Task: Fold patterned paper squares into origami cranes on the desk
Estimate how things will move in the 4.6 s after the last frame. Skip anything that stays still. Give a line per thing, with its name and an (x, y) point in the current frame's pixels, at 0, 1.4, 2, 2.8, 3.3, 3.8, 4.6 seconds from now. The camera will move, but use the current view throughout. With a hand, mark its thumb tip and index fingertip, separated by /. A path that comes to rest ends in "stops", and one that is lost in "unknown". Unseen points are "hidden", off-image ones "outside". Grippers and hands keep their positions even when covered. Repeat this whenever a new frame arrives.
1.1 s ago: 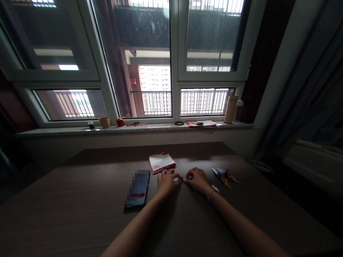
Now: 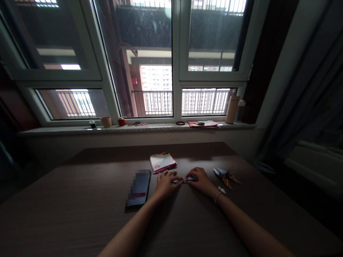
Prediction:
partly folded patterned paper crane: (184, 180) (183, 171) stops
left hand: (180, 184)/(182, 178) (178, 174)/(178, 170) (183, 178)/(183, 172) (184, 178)/(185, 173) (184, 178)/(185, 176) (185, 179)/(185, 178) (182, 176)/(182, 174)
right hand: (187, 181)/(186, 178) (187, 172)/(189, 174) (186, 173)/(186, 174) stops

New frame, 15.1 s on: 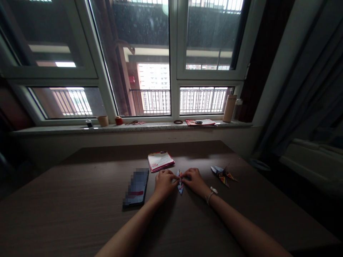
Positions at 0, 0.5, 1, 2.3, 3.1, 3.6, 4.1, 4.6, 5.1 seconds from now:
left hand: (179, 181)/(179, 178) (178, 180)/(178, 178) (180, 181)/(178, 179) (179, 184)/(179, 178) (180, 185)/(179, 176) (181, 185)/(179, 176) (179, 178)/(178, 174) (179, 178)/(178, 173) (179, 178)/(177, 171)
right hand: (181, 180)/(180, 178) (182, 178)/(181, 177) (180, 183)/(181, 178) (181, 189)/(183, 181) stops

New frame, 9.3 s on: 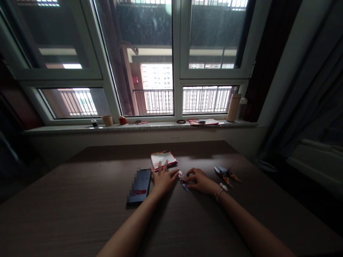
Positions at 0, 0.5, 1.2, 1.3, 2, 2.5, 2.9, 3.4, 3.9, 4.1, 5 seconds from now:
left hand: (179, 173)/(179, 169) (180, 180)/(181, 177) (181, 185)/(181, 179) (181, 184)/(181, 179) (181, 184)/(181, 181) (181, 184)/(182, 182) (180, 179)/(181, 180) (180, 178)/(181, 179) stops
right hand: (186, 188)/(184, 182) (186, 187)/(184, 181) (188, 182)/(184, 182) (188, 182)/(184, 183) (186, 181)/(184, 181) (187, 178)/(186, 178) (186, 181)/(184, 179) (187, 177)/(185, 179) stops

